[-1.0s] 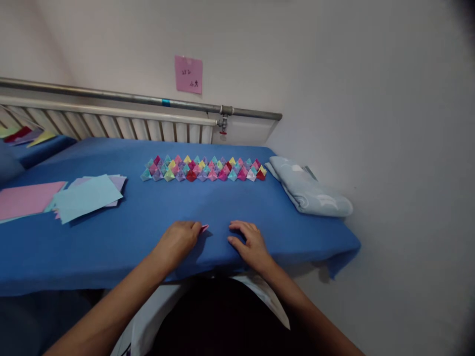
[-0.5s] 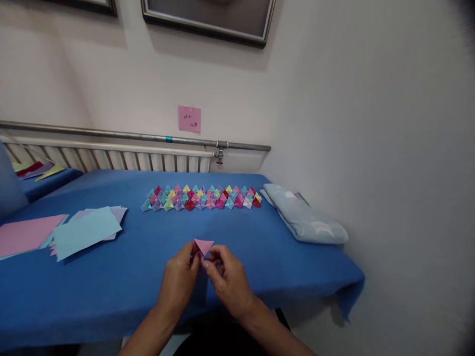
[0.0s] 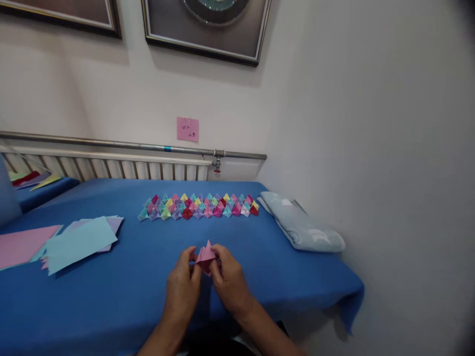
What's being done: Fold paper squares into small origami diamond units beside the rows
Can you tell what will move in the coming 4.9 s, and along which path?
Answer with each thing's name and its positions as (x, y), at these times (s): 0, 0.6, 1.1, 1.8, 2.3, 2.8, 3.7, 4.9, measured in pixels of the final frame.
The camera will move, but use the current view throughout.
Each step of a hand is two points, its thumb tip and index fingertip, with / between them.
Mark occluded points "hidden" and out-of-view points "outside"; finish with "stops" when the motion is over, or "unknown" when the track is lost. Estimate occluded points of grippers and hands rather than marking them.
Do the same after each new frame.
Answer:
small pink folded origami paper: (206, 256) (207, 262) (201, 273) (205, 277) (208, 277) (202, 286) (198, 300) (199, 294)
left hand: (197, 261)/(197, 247) (197, 264)/(199, 262) (198, 270)/(190, 263) (204, 285)/(203, 305) (205, 288)/(200, 309) (194, 273)/(190, 295) (185, 296)/(197, 296) (193, 303)/(198, 299)
right hand: (214, 259)/(207, 247) (218, 263)/(209, 263) (212, 275)/(210, 262) (207, 261)/(210, 274) (211, 259)/(214, 272) (203, 267)/(205, 280) (193, 281)/(194, 281) (206, 304)/(200, 297)

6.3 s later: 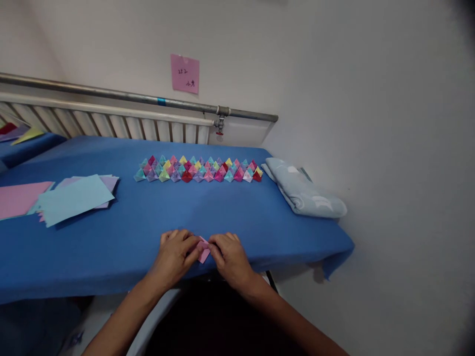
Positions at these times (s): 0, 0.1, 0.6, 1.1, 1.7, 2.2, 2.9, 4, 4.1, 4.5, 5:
small pink folded origami paper: (203, 249) (204, 249) (201, 250) (201, 250) (202, 251) (201, 250) (200, 250) (203, 237) (202, 237) (200, 250) (200, 254)
left hand: (201, 245)/(205, 242) (202, 245)/(204, 242) (198, 241)/(198, 248) (197, 240)/(197, 238) (195, 244)/(200, 242) (195, 244)/(199, 242) (190, 241)/(204, 242) (201, 237)/(200, 234) (199, 238)/(198, 240) (192, 254)/(200, 251) (193, 261)/(200, 258)
right hand: (210, 243)/(208, 247) (208, 244)/(208, 249) (208, 241)/(207, 247) (207, 241)/(207, 245) (207, 241)/(208, 243) (209, 242)/(210, 240) (216, 243)/(215, 236) (205, 239)/(204, 245) (206, 238)/(204, 243) (209, 255)/(200, 251) (210, 264)/(200, 252)

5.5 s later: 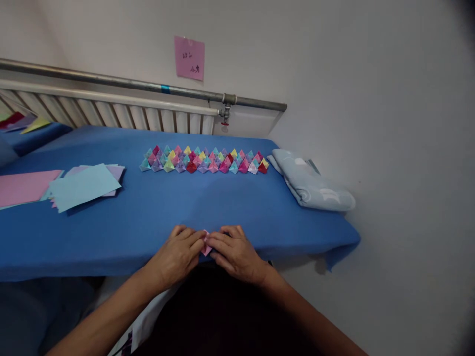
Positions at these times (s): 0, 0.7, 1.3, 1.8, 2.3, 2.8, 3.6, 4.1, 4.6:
left hand: (197, 248)/(209, 245) (200, 249)/(209, 244) (204, 238)/(208, 238) (203, 233)/(200, 238) (203, 232)/(197, 238) (200, 234)/(192, 240) (182, 258)/(201, 242) (196, 252)/(209, 238) (207, 239)/(207, 242)
right hand: (213, 254)/(205, 241) (214, 250)/(210, 243) (215, 238)/(214, 242) (215, 236)/(216, 242) (215, 234)/(217, 241) (216, 236)/(220, 240) (216, 237)/(220, 239) (215, 235)/(219, 239) (222, 235)/(224, 230)

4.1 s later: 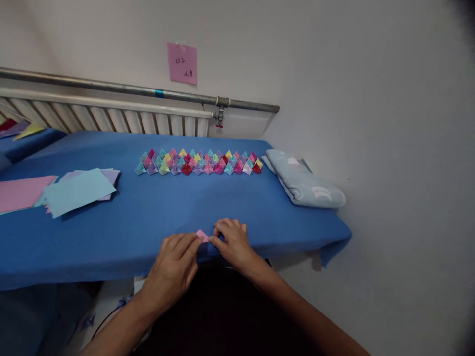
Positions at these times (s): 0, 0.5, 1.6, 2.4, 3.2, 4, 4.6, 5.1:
left hand: (191, 253)/(203, 239) (202, 240)/(202, 243) (199, 227)/(202, 227) (202, 244)/(201, 225) (188, 235)/(198, 238) (198, 241)/(203, 239) (200, 240)/(203, 238) (199, 237)/(201, 237)
right hand: (210, 236)/(214, 239) (217, 236)/(219, 231) (206, 227)/(202, 224) (201, 234)/(201, 237) (200, 226)/(201, 231) (210, 243)/(203, 238) (208, 240)/(203, 239) (209, 237)/(206, 241)

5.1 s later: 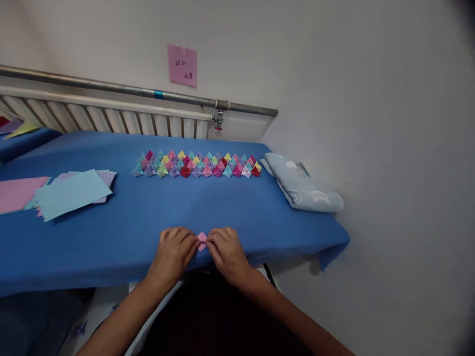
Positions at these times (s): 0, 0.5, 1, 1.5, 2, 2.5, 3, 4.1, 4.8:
left hand: (198, 241)/(200, 241) (198, 235)/(195, 241) (197, 232)/(194, 241) (197, 233)/(190, 240) (195, 237)/(187, 237) (196, 237)/(182, 238) (199, 240)/(207, 242) (200, 232)/(202, 237) (199, 251)/(204, 247)
right hand: (208, 241)/(205, 245) (208, 237)/(208, 244) (209, 235)/(208, 242) (207, 235)/(211, 239) (203, 237)/(209, 237) (208, 238)/(212, 238) (215, 235)/(218, 233) (210, 236)/(206, 236) (210, 250)/(207, 247)

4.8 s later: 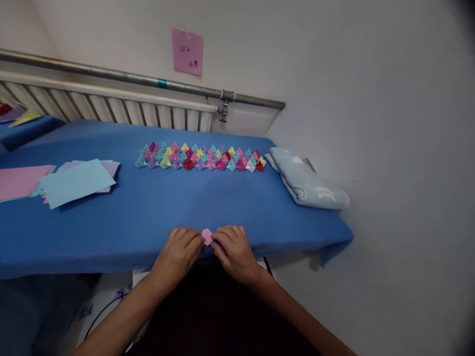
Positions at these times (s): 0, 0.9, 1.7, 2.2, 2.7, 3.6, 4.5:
small pink folded origami paper: (207, 236) (207, 234) (207, 234) (205, 235) (206, 234) (206, 233) (211, 176)
left hand: (201, 243)/(207, 240) (203, 230)/(197, 237) (196, 244)/(209, 233) (192, 248)/(207, 235) (189, 252)/(203, 238) (186, 250)/(203, 237) (208, 171)/(205, 174)
right hand: (213, 243)/(209, 240) (211, 230)/(214, 237) (214, 232)/(215, 234) (209, 231)/(212, 229) (208, 232)/(211, 229) (212, 232)/(212, 230) (215, 181)/(215, 181)

